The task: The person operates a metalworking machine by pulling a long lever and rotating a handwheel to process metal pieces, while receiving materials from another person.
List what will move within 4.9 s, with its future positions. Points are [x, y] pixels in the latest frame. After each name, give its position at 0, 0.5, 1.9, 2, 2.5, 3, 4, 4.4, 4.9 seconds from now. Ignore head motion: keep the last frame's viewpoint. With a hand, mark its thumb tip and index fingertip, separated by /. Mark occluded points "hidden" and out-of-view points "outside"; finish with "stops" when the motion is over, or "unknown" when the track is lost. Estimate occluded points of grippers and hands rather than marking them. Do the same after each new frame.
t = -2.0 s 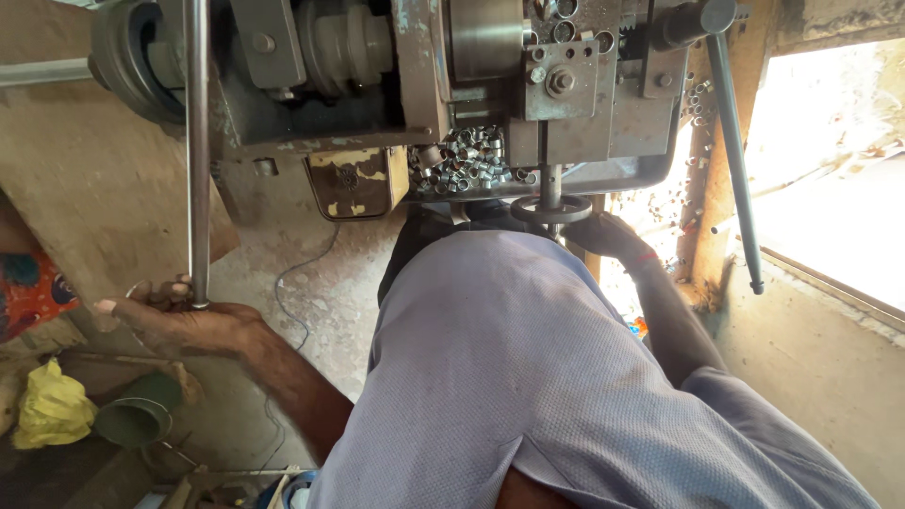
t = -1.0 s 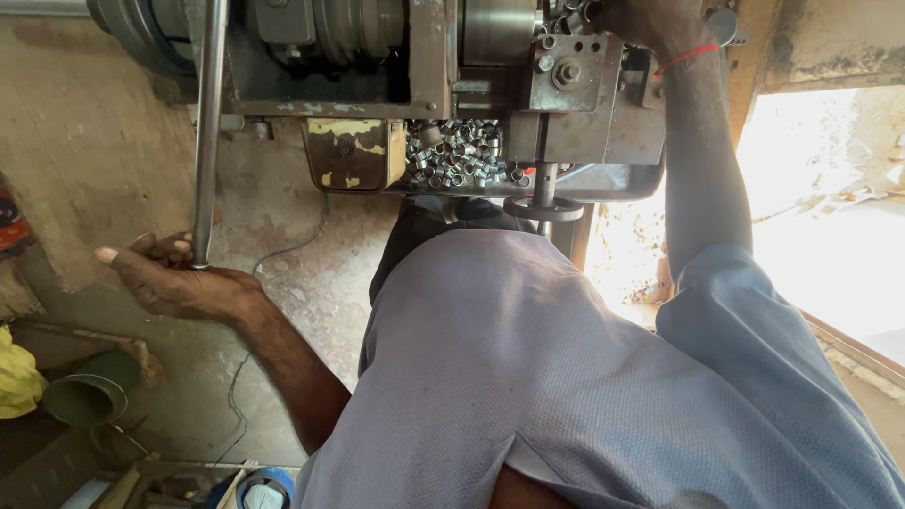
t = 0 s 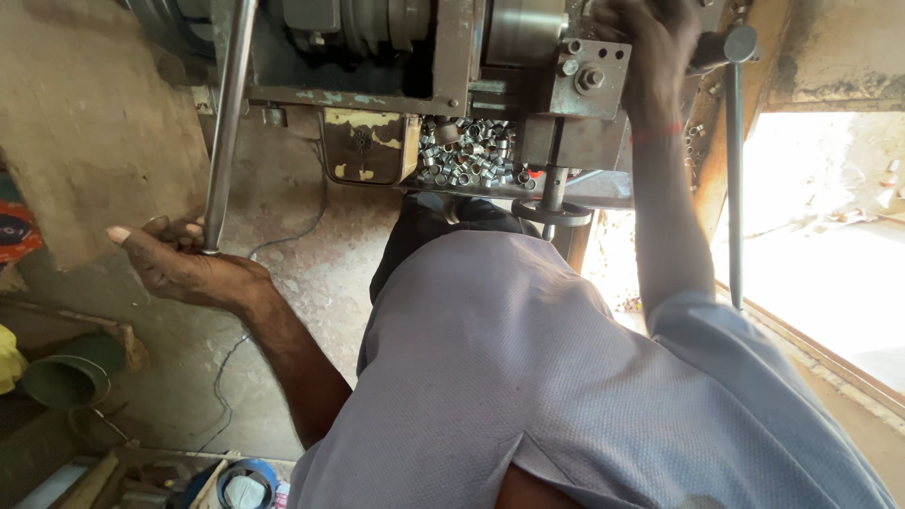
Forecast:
long steel lever: [226, 122] [227, 120] [253, 130] [253, 130] [253, 131] [255, 128] [189, 72] [167, 77] [157, 84]
dark metal handwheel: [552, 212] [552, 212] [552, 212] [552, 212] [552, 212] [552, 212] [548, 222] [549, 225] [547, 231]
left hand: [113, 235]/[173, 232] [118, 233]/[173, 232] [157, 218]/[206, 213] [156, 217]/[207, 214] [157, 218]/[206, 216] [156, 220]/[198, 217] [21, 276]/[78, 254] outside/[19, 251] outside/[11, 255]
right hand: outside [737, 157]/[740, 154] unknown

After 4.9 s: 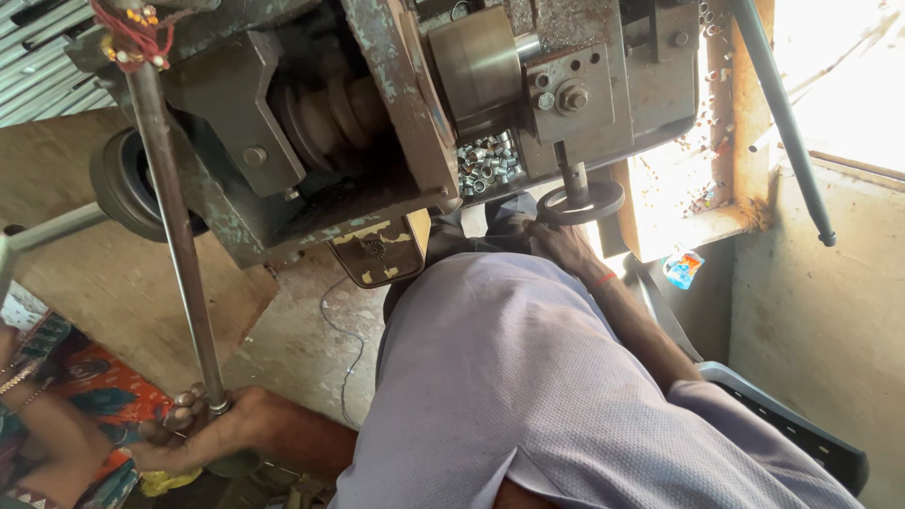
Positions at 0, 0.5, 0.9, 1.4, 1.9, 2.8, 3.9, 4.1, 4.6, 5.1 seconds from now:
right hand: [526, 222]/[532, 228] [578, 232]/[568, 235] [565, 200]/[562, 191] [601, 206]/[565, 226] [643, 208]/[591, 227] [611, 196]/[602, 217] [538, 219]/[534, 224] [587, 203]/[579, 194] [624, 193]/[589, 212] [652, 186]/[606, 219]

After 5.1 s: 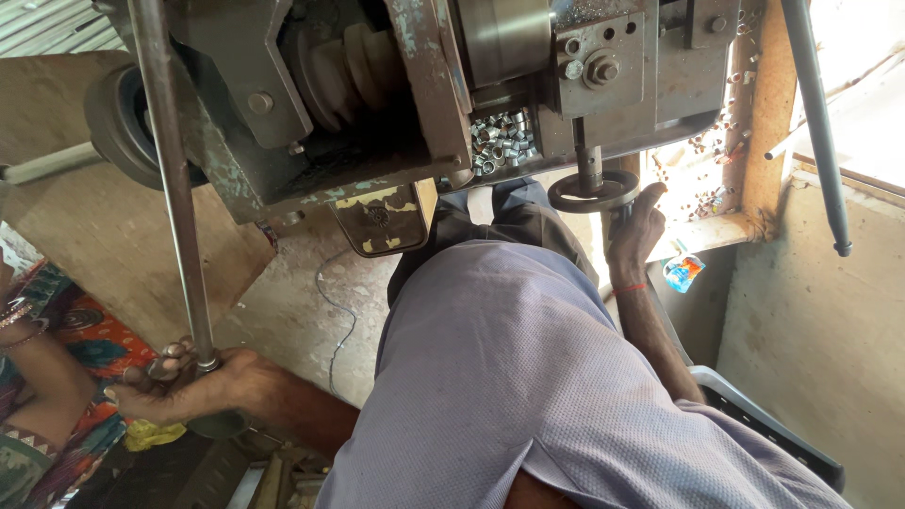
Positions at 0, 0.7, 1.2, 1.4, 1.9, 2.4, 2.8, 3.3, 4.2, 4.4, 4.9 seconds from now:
long steel lever: [175, 175] [176, 176] [182, 175] [182, 176] [184, 177] [185, 177] [184, 178] [202, 181] [188, 178] stops
left hand: [112, 396]/[142, 370] [113, 393]/[140, 369] [118, 398]/[143, 373] [112, 397]/[142, 370] [114, 396]/[144, 372] [116, 394]/[145, 371] [118, 395]/[144, 367] [152, 395]/[173, 370] [117, 396]/[141, 368] stops
right hand: [667, 182]/[615, 213] [592, 202]/[580, 215] [559, 200]/[557, 186] [596, 201]/[590, 184] [639, 191]/[599, 204] [668, 184]/[620, 219] [570, 187]/[578, 196] [578, 188]/[577, 177] [564, 200]/[557, 201] [615, 192]/[594, 208] [663, 184]/[615, 217]

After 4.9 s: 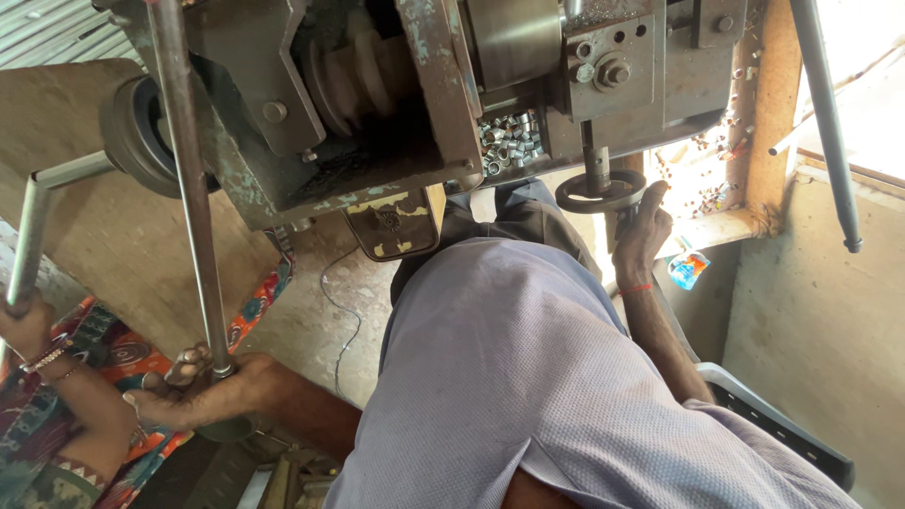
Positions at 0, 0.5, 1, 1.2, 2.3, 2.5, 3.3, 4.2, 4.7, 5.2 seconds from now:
long steel lever: [192, 185] [191, 183] [207, 184] [195, 180] [194, 181] [196, 180] [208, 181] [200, 183] [230, 190] [209, 183]
left hand: [128, 402]/[155, 376] [128, 398]/[154, 376] [159, 400]/[186, 375] [125, 402]/[154, 374] [133, 400]/[150, 373] [134, 402]/[146, 375] [154, 403]/[178, 373] [131, 400]/[155, 375] [190, 406]/[213, 375] [132, 407]/[154, 377]
right hand: [669, 182]/[621, 215] [588, 187]/[589, 192] [581, 186]/[585, 178] [563, 205]/[564, 198] [658, 186]/[625, 208] [579, 192]/[579, 199] [586, 191]/[588, 176] [605, 202]/[586, 208] [610, 190]/[616, 170] [583, 213]/[574, 209]

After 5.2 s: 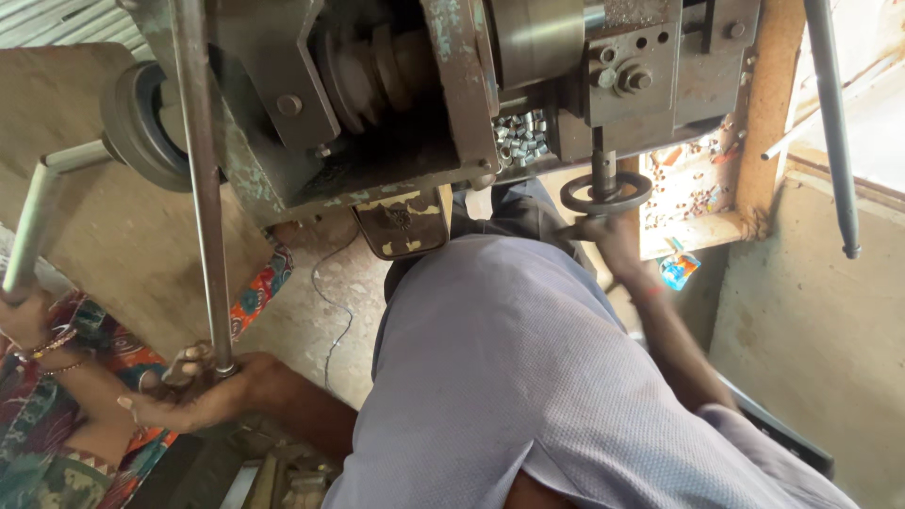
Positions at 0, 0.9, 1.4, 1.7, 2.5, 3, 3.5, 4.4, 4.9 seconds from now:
left hand: [125, 406]/[147, 375] [139, 412]/[125, 384] [139, 407]/[145, 377] [172, 372]/[121, 397] [194, 375]/[172, 380] [165, 392]/[168, 383] [169, 379]/[149, 388] [132, 401]/[150, 367] [150, 392]/[137, 374]
right hand: [583, 214]/[574, 209] [667, 196]/[615, 210] [624, 190]/[600, 221] [601, 190]/[595, 195] [548, 200]/[552, 197] [539, 195]/[548, 207] [578, 198]/[577, 195] [671, 187]/[623, 217] [567, 191]/[576, 193]

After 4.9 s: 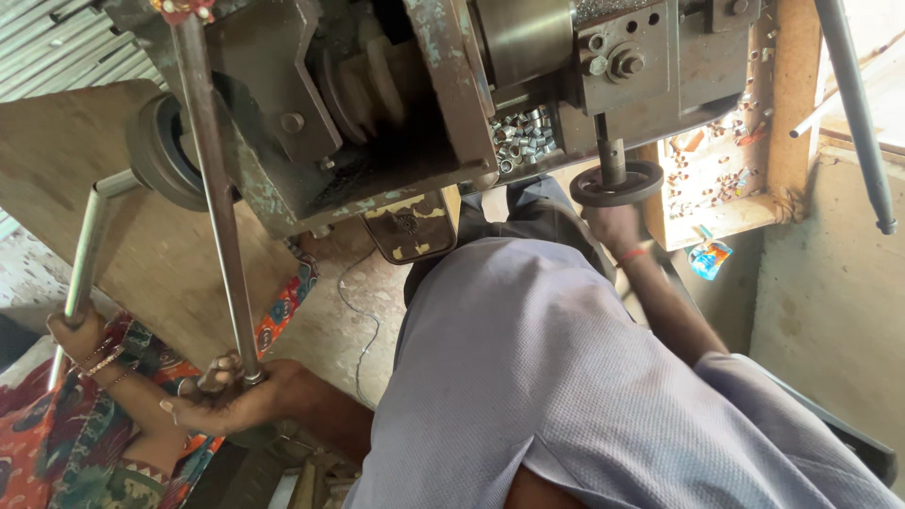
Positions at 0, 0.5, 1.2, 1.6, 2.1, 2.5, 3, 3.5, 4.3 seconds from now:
left hand: [188, 401]/[176, 385] [191, 411]/[215, 384] [165, 410]/[180, 383] [176, 413]/[175, 387] [168, 414]/[183, 384] [164, 411]/[186, 381] [187, 415]/[210, 384] [162, 414]/[184, 384] [165, 411]/[183, 384]
right hand: [581, 185]/[590, 186] [595, 187]/[593, 179] [583, 196]/[582, 198] [670, 175]/[624, 195] [689, 170]/[641, 209] [570, 188]/[579, 197] [590, 187]/[582, 178] [620, 191]/[618, 173] [684, 179]/[635, 213]

